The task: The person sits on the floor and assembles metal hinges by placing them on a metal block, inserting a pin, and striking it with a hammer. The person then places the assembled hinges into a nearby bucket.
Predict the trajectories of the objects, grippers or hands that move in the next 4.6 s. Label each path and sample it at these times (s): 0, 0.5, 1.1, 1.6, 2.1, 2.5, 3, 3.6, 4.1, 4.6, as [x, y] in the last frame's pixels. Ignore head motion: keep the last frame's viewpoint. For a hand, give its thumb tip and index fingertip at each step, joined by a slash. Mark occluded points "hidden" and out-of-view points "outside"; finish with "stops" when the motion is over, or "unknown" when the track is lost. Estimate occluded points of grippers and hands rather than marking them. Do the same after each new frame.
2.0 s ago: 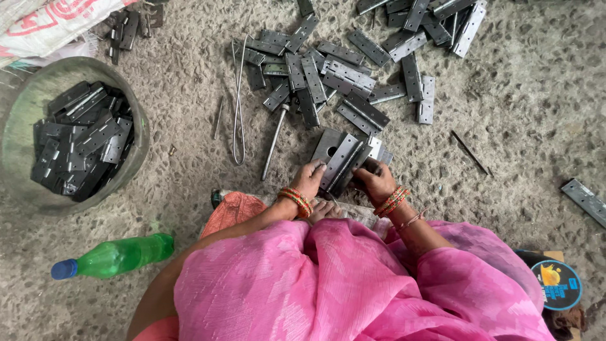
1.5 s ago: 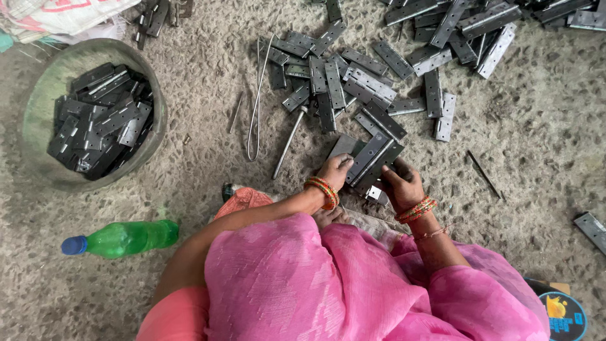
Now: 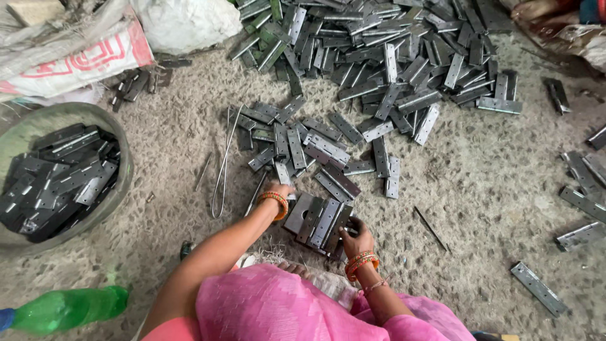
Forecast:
folded steel hinge: [282, 173] [305, 171] [302, 204] [331, 244] [343, 222] [340, 220] [335, 212] [358, 227] [380, 232] [394, 241]
left hand: [295, 187]/[289, 188] [301, 191]/[296, 178] [301, 217]/[299, 210] [320, 254]/[327, 242] [206, 185]/[220, 190] [239, 161]/[247, 167] [257, 193]/[260, 190] [214, 195]/[217, 196] [39, 165]/[50, 161] [370, 210]/[369, 198]
right hand: [340, 228]/[351, 219] [345, 224]/[356, 213] [351, 222]/[360, 212] [340, 237]/[351, 230] [361, 218]/[361, 213] [349, 210]/[356, 210] [346, 207]/[356, 207] [365, 215]/[379, 217] [390, 217]/[399, 219] [406, 228]/[417, 228]

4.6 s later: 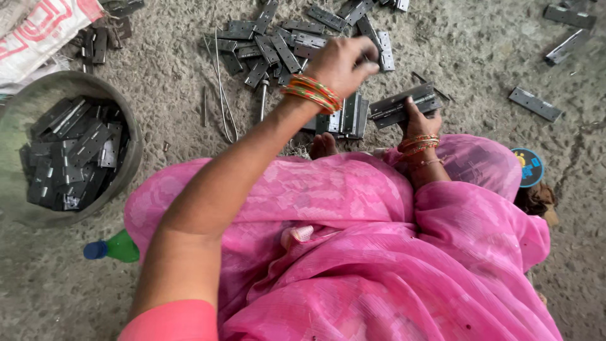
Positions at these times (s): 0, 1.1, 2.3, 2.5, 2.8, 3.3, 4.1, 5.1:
stack of metal hinges: [341, 116] [334, 112] [332, 128] [331, 128] [331, 128] [331, 125] [340, 121] [362, 117]
dark open steel hinge: [342, 74] [342, 74] [342, 74] [342, 74] [339, 77] [314, 98] hidden hidden
left hand: [378, 65]/[374, 57] [319, 114]/[320, 118] [327, 89]/[336, 76] [338, 76]/[339, 73] [320, 86]/[319, 81] [306, 108]/[298, 106] [325, 129]/[311, 117] [349, 134]/[340, 120]
right hand: [411, 92]/[421, 89] [365, 114]/[364, 115] [348, 132]/[354, 125] [347, 132]/[352, 126] [345, 130]/[351, 124] [349, 120]/[354, 114] [365, 117]/[363, 120] [349, 123]/[374, 132]

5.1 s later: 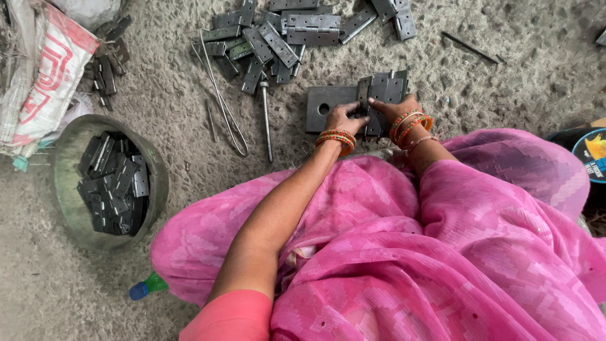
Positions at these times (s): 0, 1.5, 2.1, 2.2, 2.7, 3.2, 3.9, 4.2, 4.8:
stack of metal hinges: [382, 98] [357, 93] [359, 103] [360, 102] [365, 100] stops
metal-handled hammer: [267, 119] [267, 119] [267, 119] [267, 119] [267, 119] [267, 119] [267, 119] [267, 119] [277, 101]
left hand: [371, 116]/[359, 99] [359, 107]/[344, 80] [357, 112]/[351, 84] [358, 111]/[352, 83] [362, 111]/[353, 79] [283, 112]/[275, 99] [270, 126]/[273, 130] [275, 128]/[275, 130] [285, 107]/[283, 111]
right hand: [369, 102]/[402, 104] [353, 109]/[359, 81] [353, 118]/[352, 93] [355, 116]/[353, 92] [356, 112]/[355, 83] [358, 107]/[358, 86] [359, 109]/[358, 89] [358, 111]/[358, 90] [357, 109]/[358, 83]

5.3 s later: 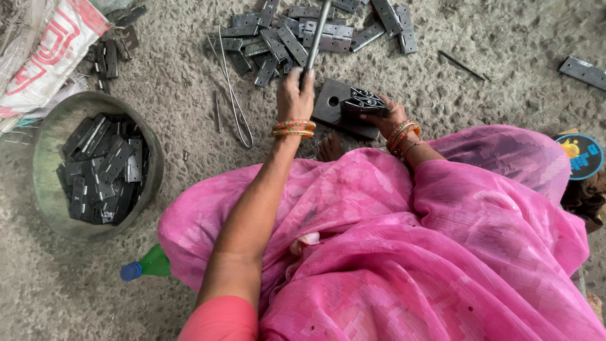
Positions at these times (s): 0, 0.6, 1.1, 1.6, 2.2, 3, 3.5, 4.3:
metal-handled hammer: [317, 38] [356, 73] [360, 79] [364, 86] [355, 99] [354, 87] [350, 95] [305, 77]
left hand: [313, 64]/[311, 71] [341, 107]/[335, 101] [344, 111]/[339, 103] [349, 114]/[344, 106] [345, 116]/[341, 108] [342, 112]/[338, 102] [340, 112]/[336, 104] [300, 93]/[298, 94]

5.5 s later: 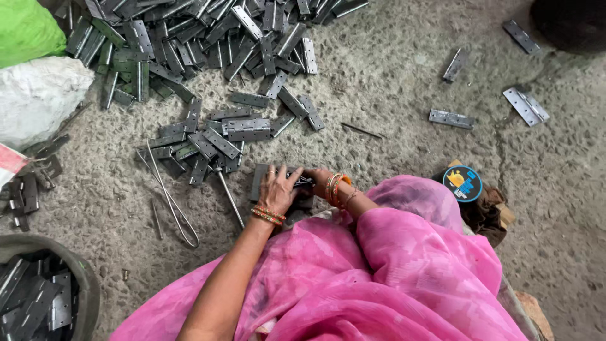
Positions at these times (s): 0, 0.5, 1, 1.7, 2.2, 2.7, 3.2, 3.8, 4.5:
stack of metal hinges: [297, 183] [299, 188] [300, 190] [296, 186] [287, 185] [292, 185] [298, 176] [312, 161] [314, 160]
grey steel hinge: hidden hidden hidden hidden hidden hidden hidden [249, 158] [53, 292]
left hand: [297, 190]/[301, 167] [304, 190]/[299, 169] [306, 190]/[299, 169] [290, 194]/[292, 168] [293, 195]/[278, 166] [302, 191]/[283, 167] [293, 182]/[281, 166] [240, 155]/[227, 155] [56, 267]/[83, 272]
right hand: [301, 191]/[292, 174] [351, 77]/[363, 48] outside [291, 200]/[289, 167] [284, 182]/[283, 174] [289, 183]/[286, 171] [303, 167]/[299, 165] [310, 162]/[306, 153] [312, 158]/[304, 148]

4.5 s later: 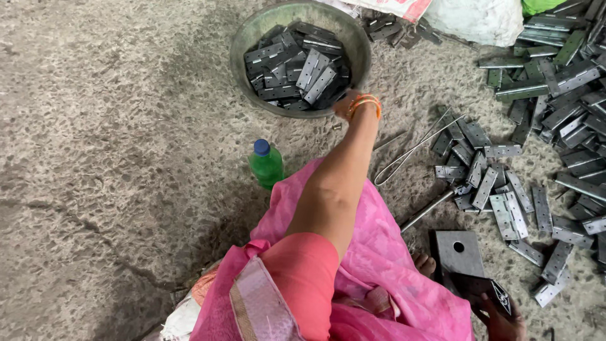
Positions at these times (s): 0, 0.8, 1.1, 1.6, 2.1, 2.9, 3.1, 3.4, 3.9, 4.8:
stack of metal hinges: [481, 293] [501, 288] [507, 295] [474, 267] [422, 90] hidden hidden hidden hidden hidden
left hand: [348, 85]/[340, 103] [484, 242]/[479, 220] [499, 287]/[489, 267] [481, 281]/[461, 263] [431, 91]/[429, 100] [453, 148]/[451, 150] [455, 194]/[454, 197] [427, 240]/[430, 237] [400, 202]/[394, 193] [382, 169]/[374, 158]
right hand: [483, 291]/[492, 279] [502, 280]/[505, 274] [521, 292]/[520, 286] [515, 299]/[503, 295] [501, 292]/[493, 288] [475, 297]/[471, 291] [472, 288]/[467, 283] [465, 281]/[461, 277] [477, 296]/[475, 288] [474, 301]/[473, 294]

